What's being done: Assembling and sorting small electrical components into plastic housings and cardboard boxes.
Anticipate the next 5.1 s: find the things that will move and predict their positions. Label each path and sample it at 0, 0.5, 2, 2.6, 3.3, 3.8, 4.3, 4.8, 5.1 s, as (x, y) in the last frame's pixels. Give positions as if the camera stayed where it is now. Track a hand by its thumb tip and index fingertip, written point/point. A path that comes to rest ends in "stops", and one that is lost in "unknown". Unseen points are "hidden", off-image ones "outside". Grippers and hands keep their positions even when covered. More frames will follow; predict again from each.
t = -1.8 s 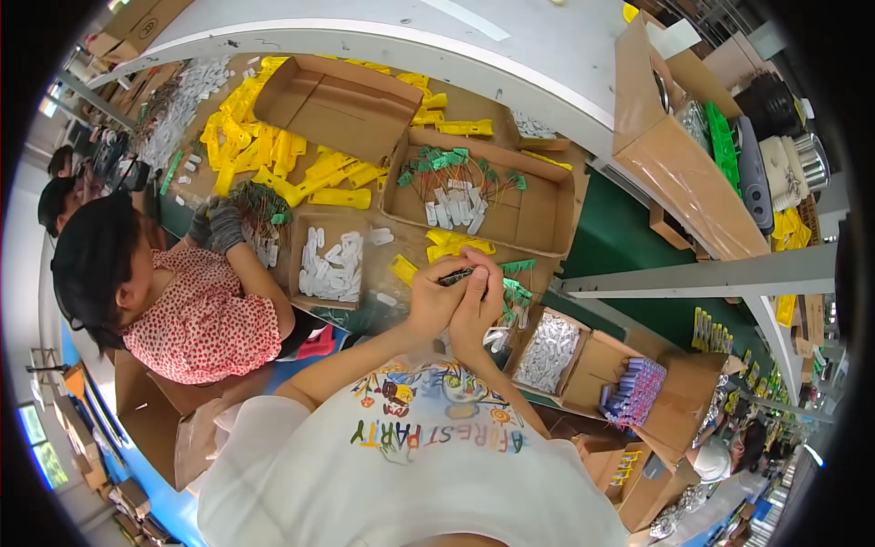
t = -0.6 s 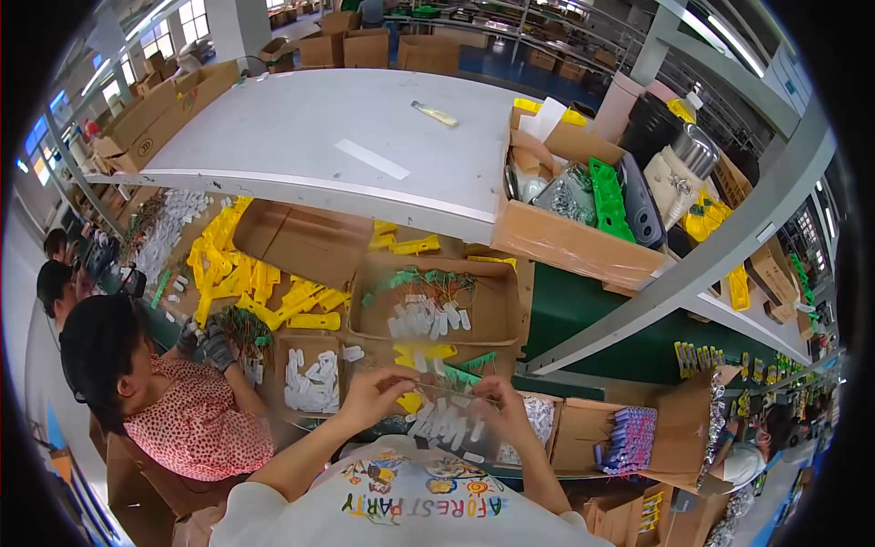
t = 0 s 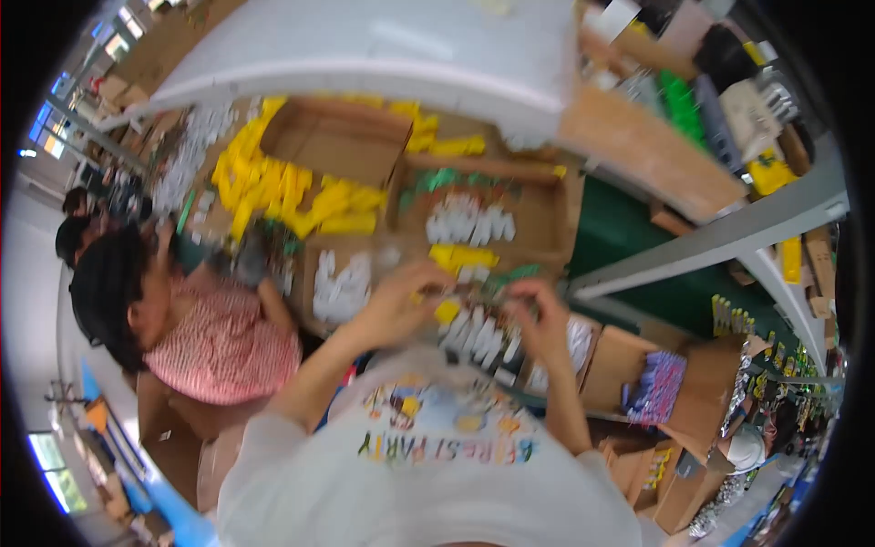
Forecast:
green circuit board strip with wires: (476, 295) (472, 305) (469, 301) (467, 296) (448, 226) (438, 171) hidden hidden hidden
green circuit board strip with wires: hidden (485, 270) (485, 270) (485, 270) (485, 270) (487, 276) (487, 316) (473, 320) (486, 312)
left hand: (435, 304)/(445, 281) (436, 311)/(432, 298) (446, 299)/(465, 295) (452, 278)/(468, 276) (461, 221)/(458, 208) (402, 273)/(407, 260) (449, 320)/(459, 302) (439, 321)/(427, 307) (433, 318)/(447, 306)
right hand: (510, 308)/(515, 295) (505, 315)/(512, 294) (490, 311)/(484, 298) (472, 287)/(467, 282) (465, 203)/(453, 198) (508, 290)/(510, 282) (517, 328)/(520, 316) (513, 337)/(512, 320) (515, 326)/(523, 303)

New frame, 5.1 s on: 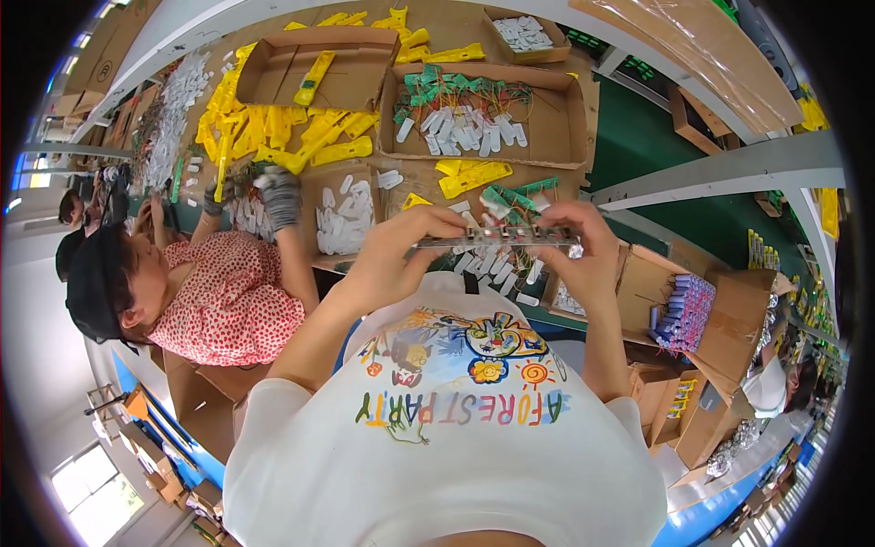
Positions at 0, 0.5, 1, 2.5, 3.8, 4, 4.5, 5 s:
green circuit board strip with wires: (498, 239) (504, 242) (517, 240) (478, 187) hidden hidden hidden hidden
green circuit board strip with wires: (498, 209) (498, 209) hidden hidden (497, 223) (490, 227) (481, 220) (486, 220)
left hand: (439, 247)/(453, 232) (450, 267)/(461, 247) (464, 257)/(464, 250) (496, 207)/(493, 192) (438, 222)/(444, 209) (456, 216)/(460, 195) (436, 223)/(433, 200) (430, 224)/(437, 209)
right hand: (535, 250)/(543, 224) (540, 246)/(554, 225) (527, 270)/(527, 233) (497, 189)/(485, 185) (513, 234)/(516, 220) (512, 239)/(516, 217) (509, 237)/(516, 217) (519, 235)/(529, 205)

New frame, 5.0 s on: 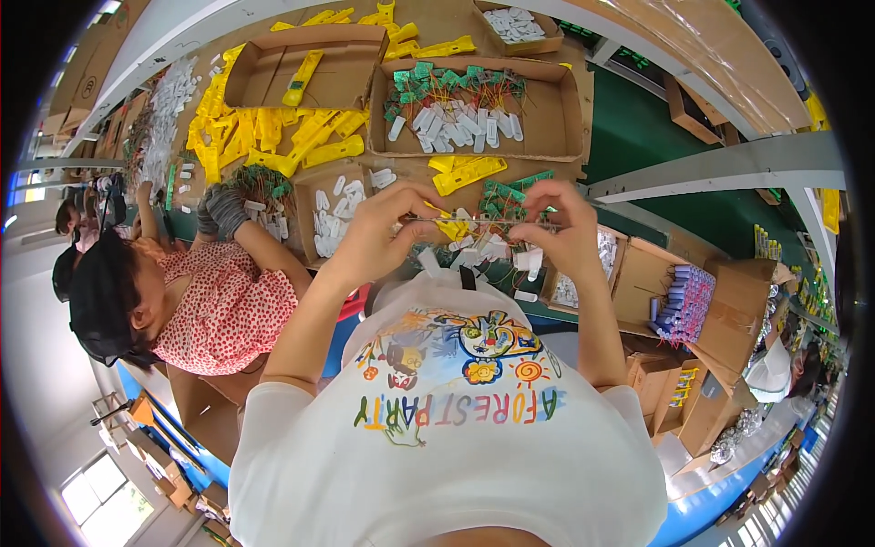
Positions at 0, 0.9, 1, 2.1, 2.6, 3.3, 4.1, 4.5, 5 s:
green circuit board strip with wires: (481, 222) (480, 241) (481, 242) (468, 211) (470, 209) (510, 147) hidden hidden hidden
green circuit board strip with wires: (507, 191) (507, 191) (507, 191) (507, 191) hidden hidden (502, 205) (498, 214) (498, 232)
left hand: (425, 227)/(431, 212) (454, 250)/(458, 231) (454, 251)/(458, 229) (453, 193)/(469, 188) (465, 206)/(470, 194) (532, 156)/(515, 139) (438, 223)/(441, 211) (455, 220)/(456, 189) (446, 218)/(439, 204)
right hand: (516, 234)/(525, 204) (515, 251)/(518, 231) (512, 252)/(513, 231) (477, 201)/(470, 202) (491, 201)/(495, 193) (541, 128)/(524, 124) (521, 219)/(527, 211) (517, 230)/(535, 212) (526, 250)/(528, 231)

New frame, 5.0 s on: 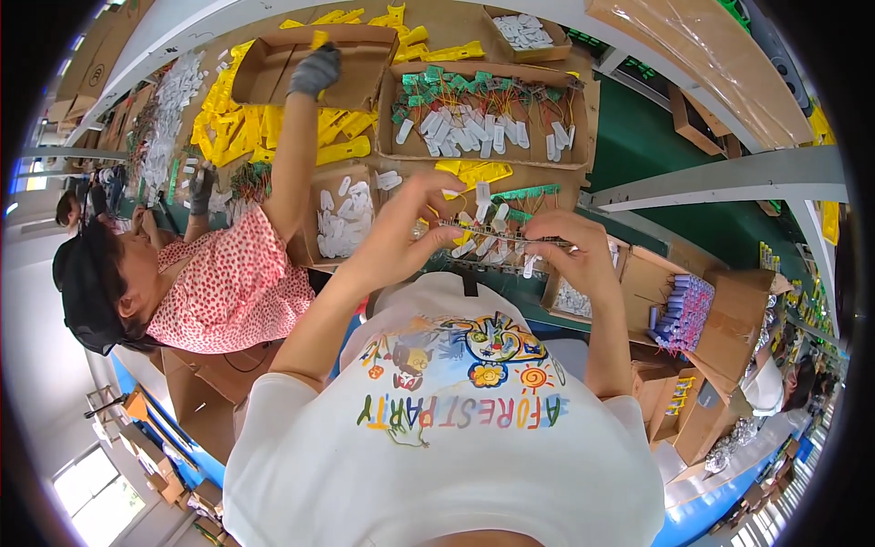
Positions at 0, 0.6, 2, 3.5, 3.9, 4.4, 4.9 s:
green circuit board strip with wires: (503, 237) (510, 231) (456, 186) (493, 209) (527, 122) hidden hidden
green circuit board strip with wires: (515, 213) (515, 213) (515, 213) (515, 213) (515, 213) (520, 216) (490, 230)
left hand: (454, 220)/(448, 206) (487, 239)/(500, 213) (452, 178)/(459, 173) (507, 213)/(509, 198) (543, 120)/(540, 106) (422, 201)/(427, 195) (464, 210)/(468, 191)
right hand: (531, 255)/(533, 236) (547, 238)/(562, 216) (513, 201)/(512, 194) (532, 195)/(512, 189) (556, 98)/(537, 97) (526, 214)/(531, 203) (517, 238)/(527, 229)

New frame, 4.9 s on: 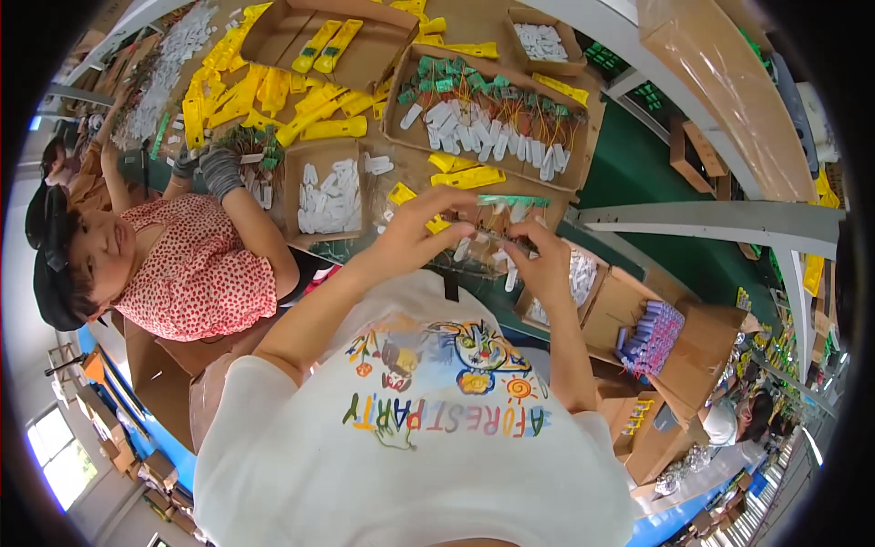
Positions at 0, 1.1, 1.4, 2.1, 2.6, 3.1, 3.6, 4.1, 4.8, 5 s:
green circuit board strip with wires: (481, 232) (496, 240) (507, 239) (486, 233) (472, 226) (467, 221) (458, 179) (435, 74) hidden hidden
green circuit board strip with wires: (513, 200) (513, 200) (513, 200) (513, 200) (513, 200) (513, 200) (513, 200) (513, 200) (482, 251) (479, 246)
left hand: (459, 208)/(466, 190) (442, 241)/(450, 233) (469, 249)/(487, 227) (454, 208)/(476, 204) (448, 187)/(463, 192) (477, 215)/(479, 195) (460, 157)/(470, 150) (357, 128)/(354, 114) (448, 258)/(458, 228) (434, 237)/(433, 212)
right hand: (505, 243)/(517, 236) (517, 251)/(522, 222) (524, 254)/(536, 227) (542, 244)/(514, 234) (482, 242)/(480, 217) (492, 211)/(481, 204) (466, 173)/(476, 160) (521, 149)/(527, 139) (506, 264)/(523, 239) (502, 271)/(518, 246)

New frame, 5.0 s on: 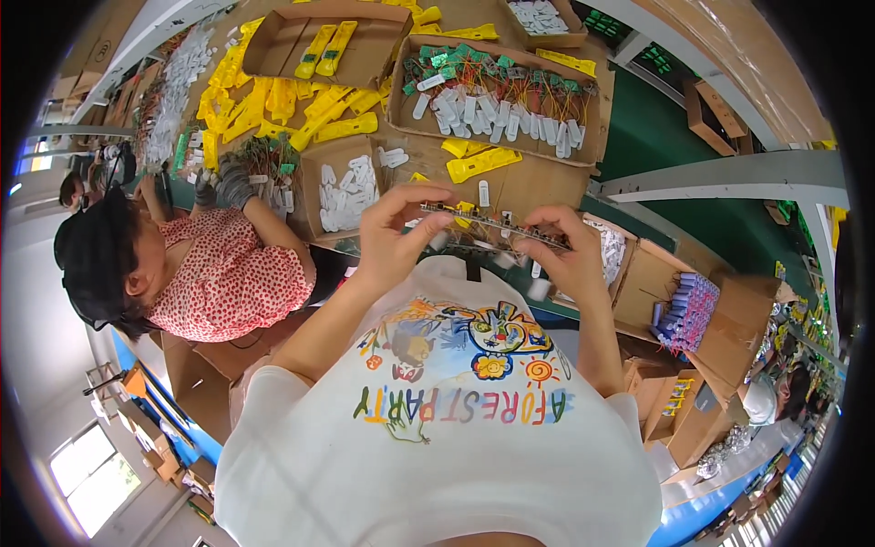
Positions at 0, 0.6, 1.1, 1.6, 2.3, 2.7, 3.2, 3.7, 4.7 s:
green circuit board strip with wires: (495, 224) (491, 222) (501, 228) (501, 219) (491, 209) (483, 209) (508, 54) hidden hidden
green circuit board strip with wires: hidden hidden hidden hidden hidden hidden (484, 271) (466, 242) (509, 251)
left hand: (446, 218)/(443, 194) (442, 221)/(456, 205) (474, 235)/(475, 223) (468, 213)/(491, 205) (485, 204)/(492, 198) (493, 211)/(494, 199) (487, 48)/(493, 61) (431, 233)/(436, 223) (460, 252)/(460, 237)
right hand: (520, 247)/(533, 220) (522, 232)/(534, 205) (531, 238)/(535, 226) (528, 210)/(515, 203) (497, 203)/(487, 201) (506, 193)/(499, 181) (534, 44)/(527, 40) (502, 266)/(501, 253) (535, 266)/(543, 250)

